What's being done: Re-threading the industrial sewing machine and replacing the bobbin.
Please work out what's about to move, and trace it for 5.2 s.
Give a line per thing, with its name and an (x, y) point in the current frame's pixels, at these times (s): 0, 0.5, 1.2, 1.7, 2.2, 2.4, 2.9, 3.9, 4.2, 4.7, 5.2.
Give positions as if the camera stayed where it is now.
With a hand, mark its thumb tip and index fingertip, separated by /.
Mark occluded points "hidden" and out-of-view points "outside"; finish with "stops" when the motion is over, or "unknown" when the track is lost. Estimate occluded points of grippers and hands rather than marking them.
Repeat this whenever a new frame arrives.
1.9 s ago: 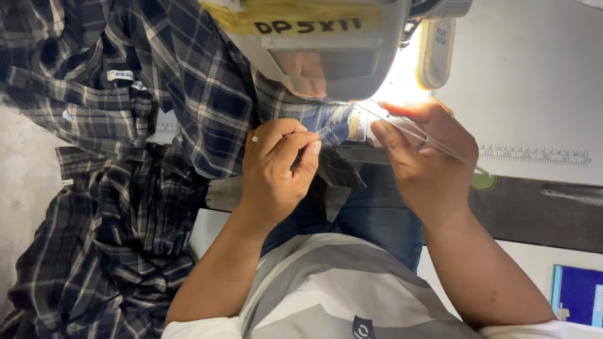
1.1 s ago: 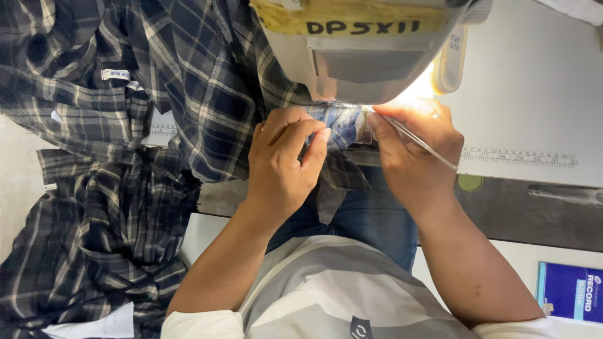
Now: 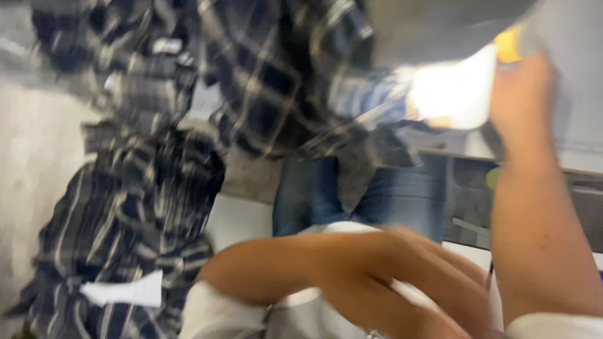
navy plaid shirt: (278, 80) (278, 80) (278, 80) (253, 68) (250, 21) stops
metal bobbin case: hidden hidden hidden hidden hidden hidden hidden hidden (406, 165) (472, 168) (505, 160)
left hand: (405, 217)/(432, 223) (467, 162)/(510, 204) (258, 181)/(231, 167) (125, 109)/(148, 124) (396, 172)/(402, 148) (405, 151)/(393, 158) (404, 137)/(402, 148) (395, 138)/(393, 135) (408, 177)/(401, 180) (475, 186)/(479, 185) (585, 155)/(592, 147)

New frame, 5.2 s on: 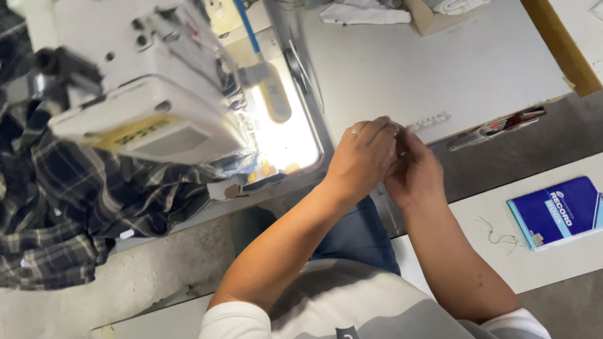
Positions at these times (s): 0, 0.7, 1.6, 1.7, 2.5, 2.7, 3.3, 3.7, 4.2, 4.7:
metal bobbin case: (348, 173) (374, 149) (251, 206) (266, 194) (362, 124) stops
nearly empty silver bobbin: hidden (382, 143) (304, 155) (307, 153) (296, 166) (286, 177) (280, 181) (285, 187) (285, 197) (292, 182)
left hand: (396, 142)/(398, 135) (379, 157)/(377, 140) (263, 214)/(253, 203) (296, 215)/(288, 204) (285, 202)/(269, 180) (280, 194)/(268, 175) (274, 194)/(278, 189) (282, 197)/(285, 199) (280, 207)/(283, 208) (280, 209)/(284, 209)
right hand: (409, 136)/(394, 138) (384, 149)/(385, 137) (302, 163)/(302, 156) (310, 157)/(312, 152) (301, 178)/(299, 165) (294, 186)/(292, 175) (291, 184)/(283, 184) (293, 190)/(282, 191) (295, 201)/(285, 199) (295, 192)/(284, 179)

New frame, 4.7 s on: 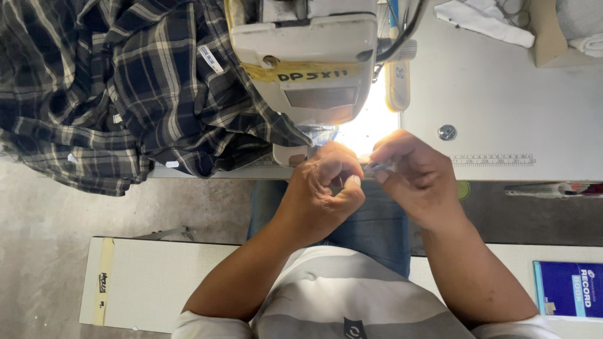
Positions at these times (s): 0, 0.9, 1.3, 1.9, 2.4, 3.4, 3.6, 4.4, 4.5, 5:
black thread snips: hidden hidden hidden hidden hidden (506, 50) (472, 104) (372, 144) stops
nearly empty silver bobbin: (379, 166) (371, 169) (373, 163) (343, 144) (341, 144) (345, 143) stops
left hand: (354, 188)/(360, 189) (348, 180)/(355, 178) (367, 172)/(372, 158) (342, 153)/(341, 147) (338, 153)/(339, 146) (339, 153)/(341, 146) (342, 155)/(343, 145) (343, 153)/(346, 144) stops
right hand: (376, 177)/(373, 160) (378, 180)/(372, 168) (378, 168)/(383, 156) (390, 95)/(399, 77) (417, 70)/(413, 74) (505, 50)/(498, 59) (467, 121)/(457, 124) (406, 136)/(379, 142) (402, 138)/(378, 144) (398, 145)/(375, 148)

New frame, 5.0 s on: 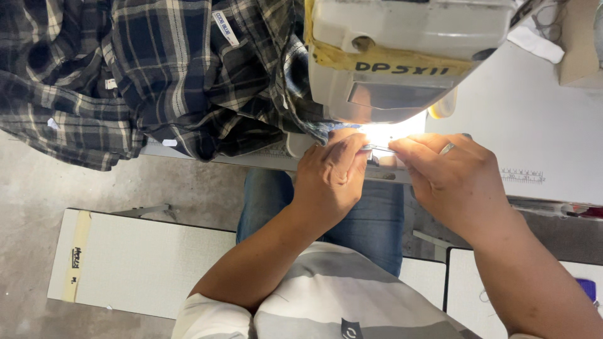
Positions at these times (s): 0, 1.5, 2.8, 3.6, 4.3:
nearly empty silver bobbin: (366, 148) (366, 149) (365, 151) (371, 191) (380, 205)
left hand: (364, 157)/(367, 147) (366, 161)/(369, 148) (354, 161)/(363, 151) (358, 192)/(370, 190) (367, 208)/(374, 206)
right hand: (419, 154)/(396, 154) (398, 161)/(392, 154) (459, 113)/(446, 114) (406, 169)/(396, 174) (523, 229)/(515, 229)

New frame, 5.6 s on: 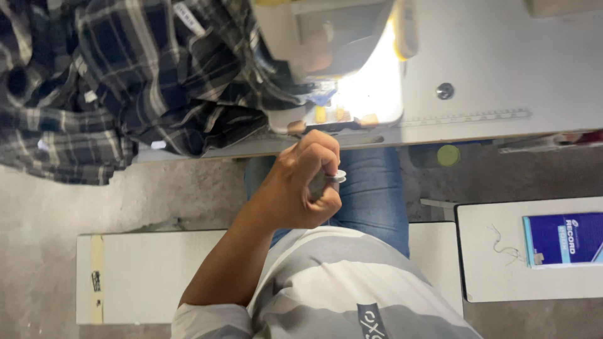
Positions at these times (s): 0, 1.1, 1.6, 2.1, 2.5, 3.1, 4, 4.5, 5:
black thread snips: hidden hidden hidden hidden hidden outside outside outside (397, 18)
nearly empty silver bobbin: (337, 176) outside outside outside stops
bobbin with navy thread: hidden outside hidden hidden hidden hidden (19, 42) (327, 143) (425, 176)
left hand: (327, 190)/(332, 182) outside unknown
right hand: (580, 229)/(578, 214) outside outside unknown

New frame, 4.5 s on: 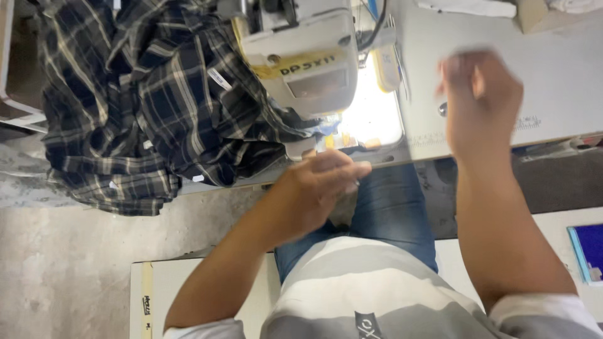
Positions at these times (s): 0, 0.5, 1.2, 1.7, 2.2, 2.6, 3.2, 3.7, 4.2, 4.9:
black thread snips: outside (395, 49) (395, 49) (395, 49) (395, 49) hidden hidden hidden hidden hidden
metal bobbin case: (444, 110) (444, 110) (413, 155) (390, 189) (364, 187) (367, 191) (372, 197) (357, 178) hidden hidden
bobbin with navy thread: (334, 162) (436, 186) (507, 163) (394, 191) hidden hidden hidden hidden hidden hidden
left hand: (343, 192)/(371, 178) (430, 187)/(468, 168) (450, 124)/(460, 113) (389, 189)/(392, 182) (367, 193)/(365, 177) (369, 198)/(365, 183) (374, 204)/(375, 193) (366, 194)/(360, 176) (353, 151)/(354, 142) (354, 153)/(356, 150)
right hand: (445, 80)/(432, 87) (442, 191)/(421, 190) (504, 175)/(500, 168) (392, 207)/(389, 186) (397, 204)/(394, 202) (420, 190)/(415, 198) (393, 220)/(391, 220) (381, 191)/(380, 191) (369, 171)/(370, 174) (368, 179)/(368, 179)

